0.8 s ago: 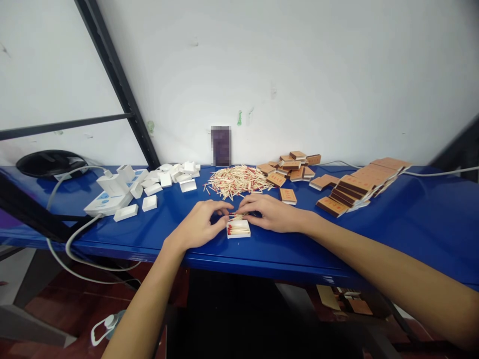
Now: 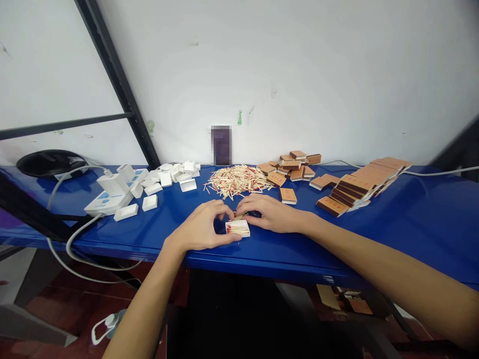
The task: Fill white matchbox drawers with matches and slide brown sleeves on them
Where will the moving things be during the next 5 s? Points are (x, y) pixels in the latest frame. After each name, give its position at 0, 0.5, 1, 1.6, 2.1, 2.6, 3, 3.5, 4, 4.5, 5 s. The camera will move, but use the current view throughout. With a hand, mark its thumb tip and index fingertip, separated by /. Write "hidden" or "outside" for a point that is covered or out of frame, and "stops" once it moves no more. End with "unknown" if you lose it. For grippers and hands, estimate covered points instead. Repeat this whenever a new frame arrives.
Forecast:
left hand: (240, 235)/(233, 223) (239, 231)/(235, 219) (220, 213)/(230, 211) (222, 214)/(234, 211) (223, 214)/(233, 208) (222, 215)/(237, 210) (227, 212)/(234, 207) (231, 215)/(232, 212) (233, 214)/(232, 214) (231, 212)/(230, 214) (231, 212)/(228, 215)
right hand: (242, 219)/(235, 220) (242, 213)/(238, 213) (255, 206)/(244, 205) (251, 204)/(242, 205) (245, 215)/(240, 211) (243, 212)/(237, 211) (240, 211)/(236, 213) (236, 212)/(232, 212) stops

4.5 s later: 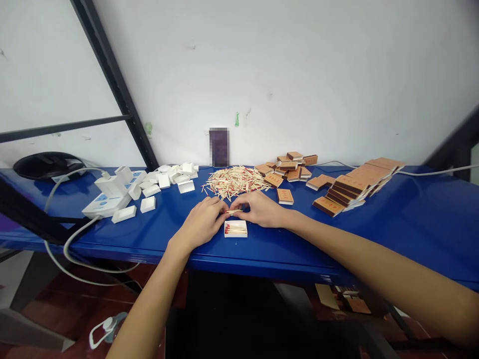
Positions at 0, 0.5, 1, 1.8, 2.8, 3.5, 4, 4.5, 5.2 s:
small bunch of red-tipped matches: (234, 211) (234, 211) (238, 214) (235, 226) (236, 227) hidden hidden hidden hidden
left hand: (229, 213)/(227, 215) (229, 213)/(226, 216) (230, 217)/(230, 219) (224, 215)/(210, 228) (229, 224)/(228, 223) (232, 228)/(234, 226) (234, 237)/(238, 222) (236, 236)/(240, 221) (238, 228)/(239, 216)
right hand: (234, 214)/(229, 214) (234, 214)/(229, 214) (236, 217)/(231, 217) (237, 226)/(234, 225) (247, 226)/(247, 230) (246, 226)/(245, 231) (240, 226)/(243, 224) (248, 207)/(249, 209) (248, 202)/(239, 196)

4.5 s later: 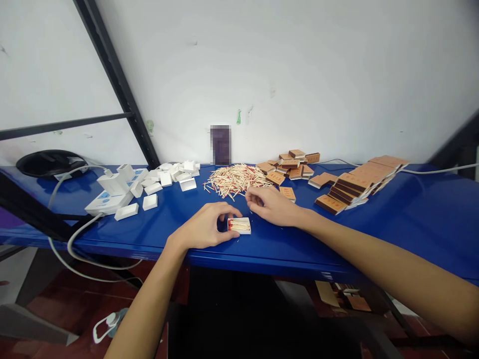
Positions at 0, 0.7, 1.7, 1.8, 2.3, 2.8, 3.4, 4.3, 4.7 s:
left hand: (238, 234)/(242, 219) (240, 225)/(241, 214) (225, 211)/(226, 198) (225, 211)/(226, 199) (227, 210)/(232, 201) (225, 211)/(230, 208) (224, 212)/(233, 211) (222, 210)/(225, 198) (222, 211)/(226, 198)
right hand: (250, 205)/(250, 207) (249, 200)/(241, 194) (241, 205)/(234, 202) (244, 206)/(237, 204) (250, 203)/(245, 206) (250, 202)/(244, 202) (249, 202)/(243, 203) (245, 204)/(245, 210) (244, 204)/(242, 208)

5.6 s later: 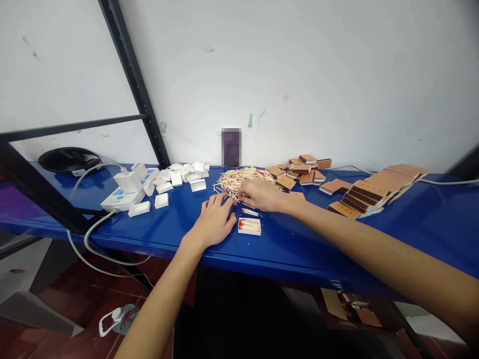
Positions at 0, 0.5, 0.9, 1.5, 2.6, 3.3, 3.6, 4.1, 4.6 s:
left hand: (233, 213)/(236, 206) (233, 212)/(239, 207) (234, 212)/(240, 209) (234, 210)/(241, 208) (233, 209)/(242, 207) (235, 211)/(242, 212) (239, 219)/(243, 219) (243, 227)/(243, 217) (244, 224)/(242, 216)
right hand: (244, 197)/(243, 201) (257, 200)/(255, 200) (256, 199)/(246, 201) (253, 205)/(245, 208) (248, 212)/(243, 210) (252, 210)/(246, 213) (256, 210)/(248, 212) (256, 207)/(249, 207) (246, 222)/(242, 222)

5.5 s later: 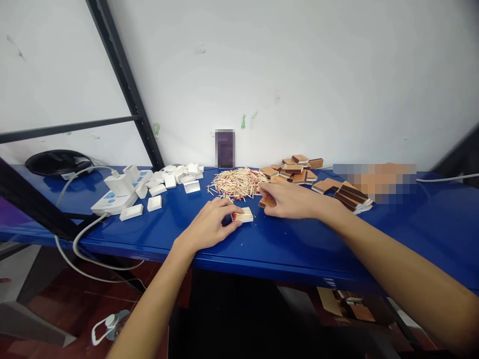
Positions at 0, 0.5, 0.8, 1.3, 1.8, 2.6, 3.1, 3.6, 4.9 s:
brown matchbox sleeve: (267, 201) (258, 212) (258, 210) (253, 213) (246, 211) (363, 208) (330, 200) hidden (335, 203)
left hand: (243, 222)/(245, 216) (239, 218)/(248, 213) (237, 216)/(247, 209) (240, 218)/(248, 196) (239, 218)/(245, 190) (315, 245)/(274, 214) unknown
right hand: (268, 209)/(268, 202) (263, 219)/(257, 209) (260, 218)/(255, 208) (252, 219)/(252, 210) (245, 217)/(233, 209) (357, 213)/(349, 201) (331, 205)/(333, 205) (324, 205)/(325, 207) unknown

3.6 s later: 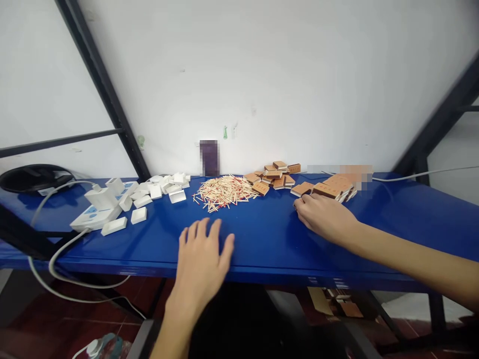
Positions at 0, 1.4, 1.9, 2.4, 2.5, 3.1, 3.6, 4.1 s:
white matchbox drawer: (177, 196) (177, 196) (177, 196) (177, 196) (177, 196) (180, 194) (227, 237) (227, 237)
left hand: (233, 236)/(224, 223) (239, 288)/(240, 285) (182, 291)/(185, 282) outside (202, 339)/(220, 319) (181, 191)/(179, 194) (223, 217)/(226, 213) (202, 208)/(191, 224)

